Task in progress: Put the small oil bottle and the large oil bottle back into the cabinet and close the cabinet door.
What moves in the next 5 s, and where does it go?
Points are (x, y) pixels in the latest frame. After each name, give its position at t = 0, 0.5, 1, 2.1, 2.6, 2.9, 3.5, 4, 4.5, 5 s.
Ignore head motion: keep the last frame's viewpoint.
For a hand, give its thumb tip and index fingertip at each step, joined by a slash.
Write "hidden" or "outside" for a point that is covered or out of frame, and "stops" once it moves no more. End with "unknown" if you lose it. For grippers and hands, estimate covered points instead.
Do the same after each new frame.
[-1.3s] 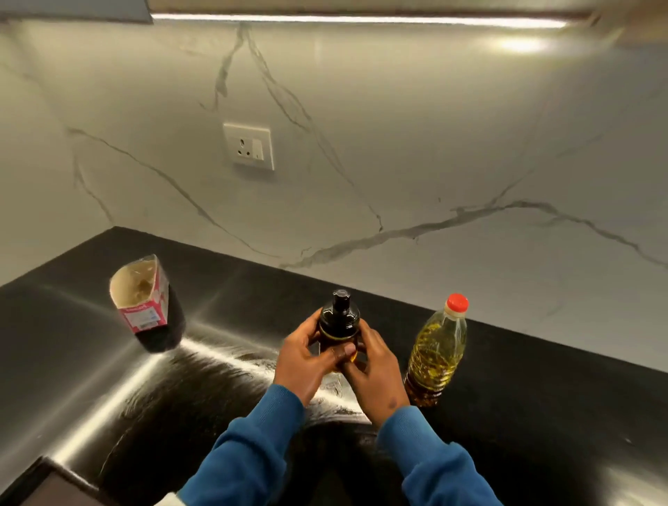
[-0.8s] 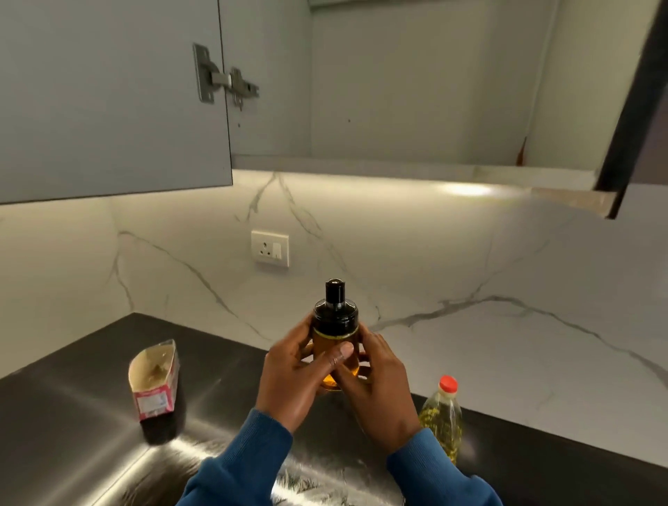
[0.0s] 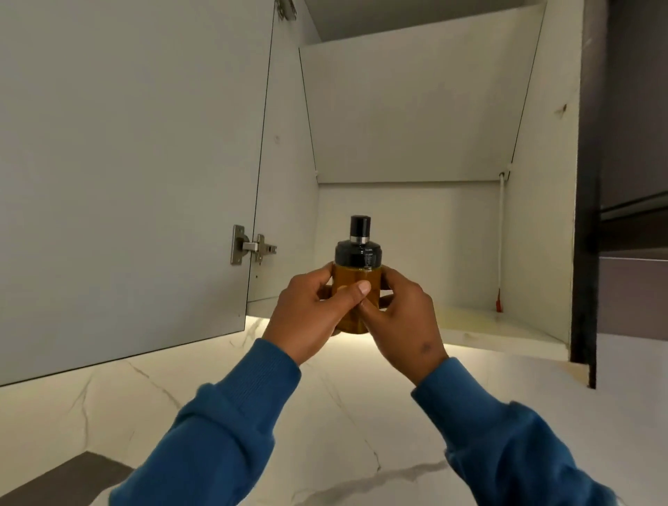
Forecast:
small oil bottle with black cap: (357, 278) (346, 270) (342, 270) hidden hidden hidden (341, 270) stops
large oil bottle with red cap: outside outside outside outside outside outside (447, 378) (443, 213) (441, 234) (443, 240)
left hand: (364, 280)/(363, 271) (355, 266)/(345, 268) (322, 277)/(328, 282) outside outside outside (460, 404)/(426, 351) (452, 217)/(431, 218) (445, 236)/(433, 245) (413, 238)/(400, 224)
right hand: (351, 284)/(360, 271) (346, 270)/(350, 270) (350, 274)/(356, 272) outside outside outside (407, 412)/(444, 352) (422, 229)/(451, 218) (442, 247)/(454, 231) (427, 266)/(454, 254)

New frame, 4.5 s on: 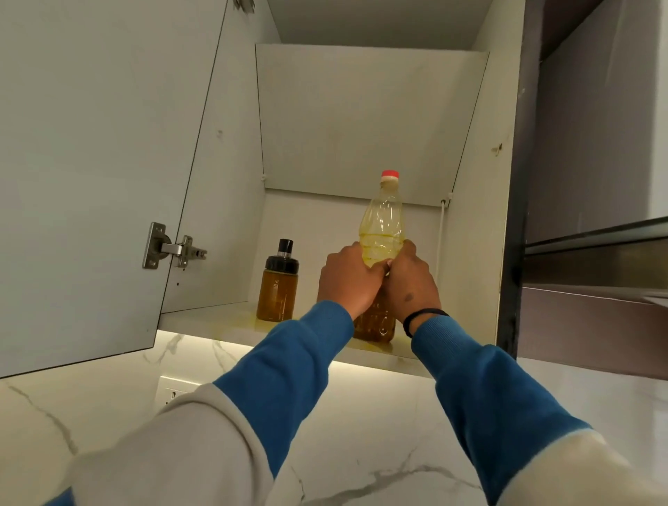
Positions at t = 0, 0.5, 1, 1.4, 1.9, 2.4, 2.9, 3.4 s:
brown cabinet door with white inner side: (96, 177) (96, 177) (96, 177) (96, 177) outside outside (347, 125) (349, 139)
left hand: (387, 256)/(375, 263) (355, 255)/(343, 239) (170, 318)/(181, 284) unknown
right hand: (383, 266)/(396, 251) (367, 285)/(394, 274) (186, 313)/(211, 293) unknown

